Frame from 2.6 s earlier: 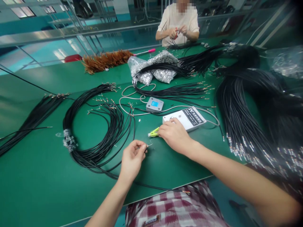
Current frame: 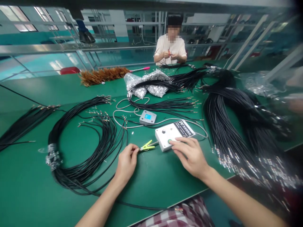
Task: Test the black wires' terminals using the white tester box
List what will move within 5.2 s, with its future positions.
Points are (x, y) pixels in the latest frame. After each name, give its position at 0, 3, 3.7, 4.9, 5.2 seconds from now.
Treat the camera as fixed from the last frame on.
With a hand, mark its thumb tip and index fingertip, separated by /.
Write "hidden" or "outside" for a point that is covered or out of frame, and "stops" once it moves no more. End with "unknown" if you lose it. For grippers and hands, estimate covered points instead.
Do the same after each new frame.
black wire with stripped end: (103, 187) (149, 166) (103, 206) (128, 144) hidden
left hand: (139, 149)/(139, 152) (156, 166)/(148, 171) (147, 182)/(148, 186) (124, 155)/(124, 159) (108, 131)/(105, 133)
right hand: (177, 149)/(173, 148) (150, 168)/(149, 169) (151, 177)/(152, 183) (168, 158)/(168, 166) (170, 159)/(169, 167)

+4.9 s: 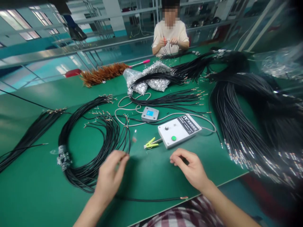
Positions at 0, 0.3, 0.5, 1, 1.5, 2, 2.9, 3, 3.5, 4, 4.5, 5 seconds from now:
black wire with stripped end: (133, 200) (133, 200) (133, 200) (121, 197) (116, 198) (112, 195) (112, 203) (111, 205) (93, 215) (80, 215) (86, 208) (86, 212)
left hand: (126, 155)/(126, 158) (110, 131)/(107, 134) (126, 156)/(131, 155) (167, 191)/(171, 189) (163, 174)/(164, 178) (161, 168)/(160, 174) (157, 164)/(157, 166) (155, 164)/(154, 167) (150, 163)/(147, 169) (142, 148)/(139, 153) (144, 145)/(141, 150) (143, 146)/(142, 150)
right hand: (172, 156)/(172, 164) (174, 157)/(174, 164) (173, 158)/(173, 165) (174, 158)/(174, 165) (168, 169)/(166, 171) (165, 164)/(163, 167) (157, 166)/(159, 170) (157, 165)/(158, 170) (151, 167)/(155, 168) (154, 142)/(155, 144) stops

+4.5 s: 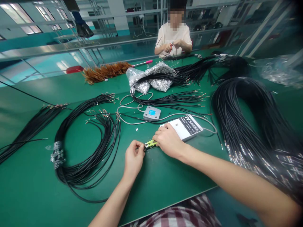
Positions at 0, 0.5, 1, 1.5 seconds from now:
right hand: (156, 140)/(157, 143) (157, 140)/(157, 142) (158, 142)/(155, 137) (181, 147)/(177, 147)

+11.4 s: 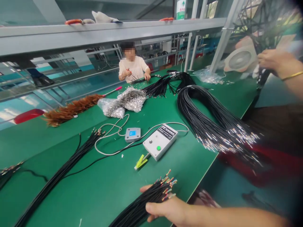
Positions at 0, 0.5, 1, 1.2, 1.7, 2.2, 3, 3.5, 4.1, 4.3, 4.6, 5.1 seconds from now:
tied bundle of black wires: (135, 211) outside outside outside stops
black wire with stripped end: hidden hidden hidden hidden (156, 181) (152, 182) (151, 182) (150, 183) (147, 184) (149, 184) (148, 184) (152, 177)
right hand: (144, 214)/(141, 192) (179, 172)/(174, 163) (169, 183)/(163, 180) (168, 181)/(163, 178) (163, 174)/(161, 174) (159, 173)/(154, 172) (160, 180)/(151, 172) (164, 181)/(155, 176) (152, 171)/(152, 176) (147, 171)/(149, 178) (147, 180)/(148, 182) (150, 181)/(153, 182)

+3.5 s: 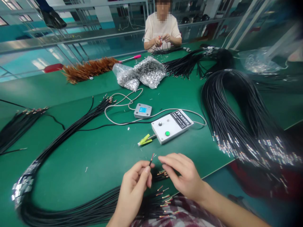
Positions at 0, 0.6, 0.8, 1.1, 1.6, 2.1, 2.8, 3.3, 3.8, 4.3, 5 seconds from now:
black wire with stripped end: (151, 163) (148, 163) (150, 164) (149, 164) (154, 158) (142, 159) (133, 150) (134, 147) (135, 147) stops
left hand: (152, 165)/(154, 167) (151, 165)/(152, 167) (153, 166)/(153, 169) (150, 166)/(153, 169) (155, 157)/(155, 158) (143, 158)/(143, 162) (134, 147)/(133, 151) (134, 144)/(133, 147) (136, 143)/(136, 146) (134, 145)/(136, 148) (134, 146)/(135, 149)
right hand: (165, 166)/(157, 159) (156, 153)/(155, 157) (152, 153)/(151, 158) (149, 160)/(149, 161) (151, 161)/(153, 162) (155, 158)/(153, 156) (147, 144)/(148, 141) (148, 138)/(149, 141) (148, 137)/(149, 141) (148, 140)/(147, 140) (174, 141)/(169, 140)

